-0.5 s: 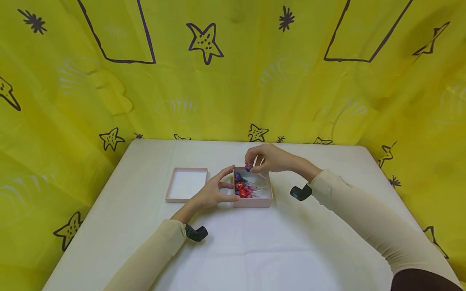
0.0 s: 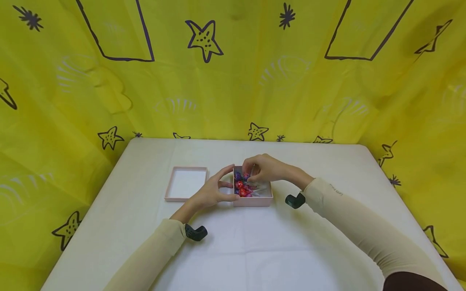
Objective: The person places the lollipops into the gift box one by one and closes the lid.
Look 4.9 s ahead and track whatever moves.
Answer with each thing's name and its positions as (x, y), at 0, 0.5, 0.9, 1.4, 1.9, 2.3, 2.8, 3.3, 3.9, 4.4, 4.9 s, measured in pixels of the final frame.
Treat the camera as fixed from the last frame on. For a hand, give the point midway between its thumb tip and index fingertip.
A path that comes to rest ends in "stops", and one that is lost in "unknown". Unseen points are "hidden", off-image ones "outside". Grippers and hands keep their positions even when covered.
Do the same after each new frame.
left hand: (240, 181) (240, 181) (240, 181) (240, 181) (240, 181) (240, 181) (231, 170) (210, 167) (174, 167) (175, 174) (175, 179)
right hand: (250, 179) (249, 185) (248, 185) (248, 185) (248, 185) (249, 182) (249, 171) (235, 166) (210, 162) (206, 172) (209, 179)

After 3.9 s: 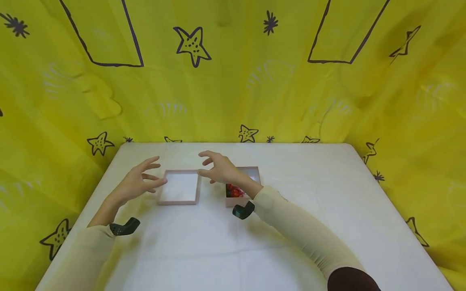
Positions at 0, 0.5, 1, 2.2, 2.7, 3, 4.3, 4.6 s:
pink gift box lid: (180, 187) (180, 187) (178, 187) (184, 165) (193, 153) (197, 153) (222, 156) (231, 164)
left hand: (165, 169) (166, 177) (166, 182) (167, 158) (175, 154) (179, 154) (204, 163) (213, 170)
right hand: (201, 164) (197, 174) (201, 181) (202, 155) (213, 146) (217, 148) (245, 155) (254, 165)

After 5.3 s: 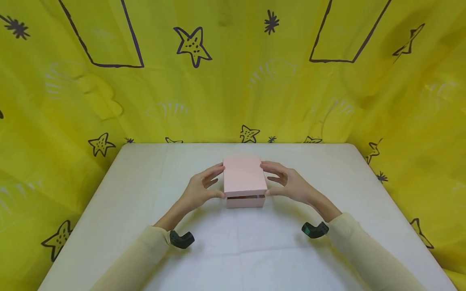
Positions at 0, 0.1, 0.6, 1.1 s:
left hand: (228, 182) (229, 184) (230, 188) (230, 191)

